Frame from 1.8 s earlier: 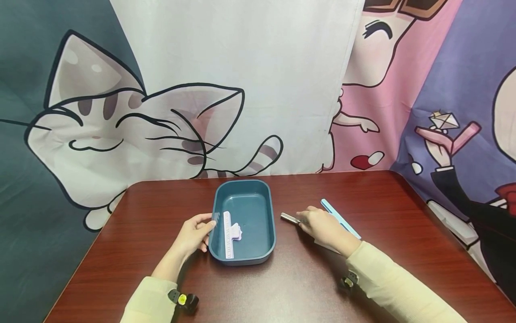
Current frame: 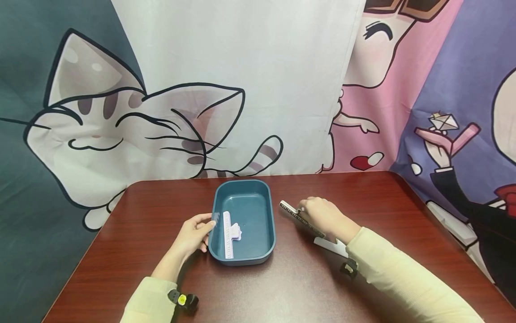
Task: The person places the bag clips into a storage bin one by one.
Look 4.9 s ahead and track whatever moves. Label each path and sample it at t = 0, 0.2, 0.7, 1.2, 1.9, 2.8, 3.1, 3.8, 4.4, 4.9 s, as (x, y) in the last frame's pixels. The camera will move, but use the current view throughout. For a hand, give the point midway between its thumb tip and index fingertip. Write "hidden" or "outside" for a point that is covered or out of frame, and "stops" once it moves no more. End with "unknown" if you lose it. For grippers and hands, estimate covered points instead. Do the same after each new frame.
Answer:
olive green piano-key bag clip: (300, 218) (301, 216) (300, 216) (299, 215) (293, 214) (283, 214) (280, 215) (275, 217) (269, 219) (267, 219)
right hand: (300, 212) (300, 210) (300, 207) (302, 205) (296, 204) (287, 205) (284, 205) (277, 206) (272, 209) (269, 212)

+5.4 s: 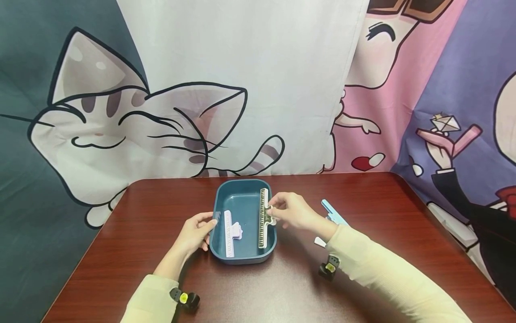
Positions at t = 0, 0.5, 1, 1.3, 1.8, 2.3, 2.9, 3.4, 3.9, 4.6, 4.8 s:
olive green piano-key bag clip: (264, 218) (261, 220) (258, 224) (255, 226) (253, 228) (250, 228) (247, 230) (246, 230) (246, 232) (241, 233) (241, 233)
right hand: (267, 212) (263, 214) (259, 216) (256, 218) (253, 219) (250, 220) (247, 223) (246, 226) (246, 226) (244, 229) (244, 231)

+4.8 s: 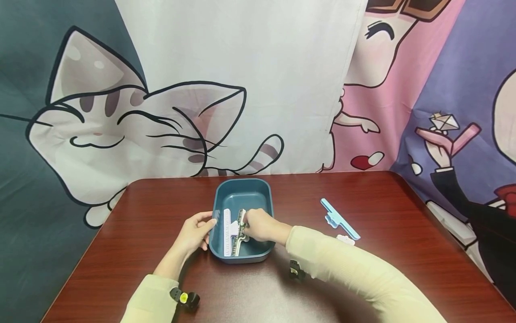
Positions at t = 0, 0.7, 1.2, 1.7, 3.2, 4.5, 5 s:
right hand: (244, 230) (241, 233) (240, 232) (239, 229) (250, 228) (261, 229) (263, 229)

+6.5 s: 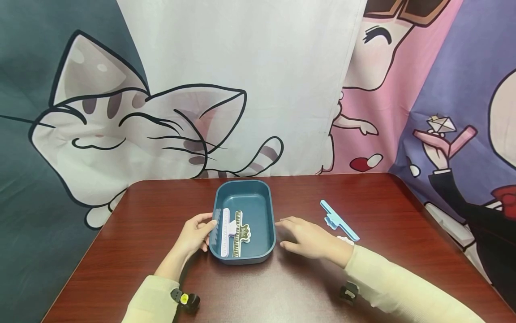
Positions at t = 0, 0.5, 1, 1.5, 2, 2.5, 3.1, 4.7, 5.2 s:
blue and white piano-key bag clip: (346, 240) (346, 240) (346, 240) (346, 240) (346, 240) (346, 240) (346, 251) (334, 239) (325, 239)
right hand: (278, 235) (287, 238) (301, 235) (311, 236) (319, 239) (333, 244) (343, 242) (327, 241) (321, 243)

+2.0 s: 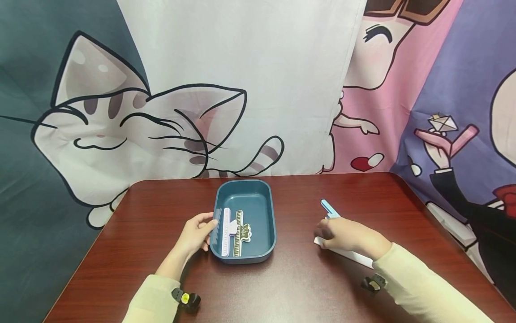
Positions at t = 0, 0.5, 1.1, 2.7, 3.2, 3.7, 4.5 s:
blue and white piano-key bag clip: (344, 252) (344, 252) (344, 250) (331, 238) (322, 239) (318, 241) (317, 239)
right hand: (319, 239) (334, 244) (344, 242) (328, 241) (321, 243) (318, 249) (320, 247)

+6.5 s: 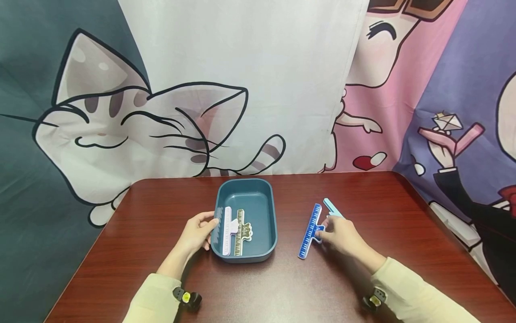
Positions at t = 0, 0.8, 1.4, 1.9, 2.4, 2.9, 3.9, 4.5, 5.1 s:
blue and white piano-key bag clip: (312, 231) (310, 231) (308, 228) (306, 226) (303, 223) (299, 220) (291, 220) (284, 221) (278, 220)
right hand: (320, 234) (317, 228) (315, 225) (312, 221) (310, 219) (305, 216) (297, 214) (291, 213) (284, 212)

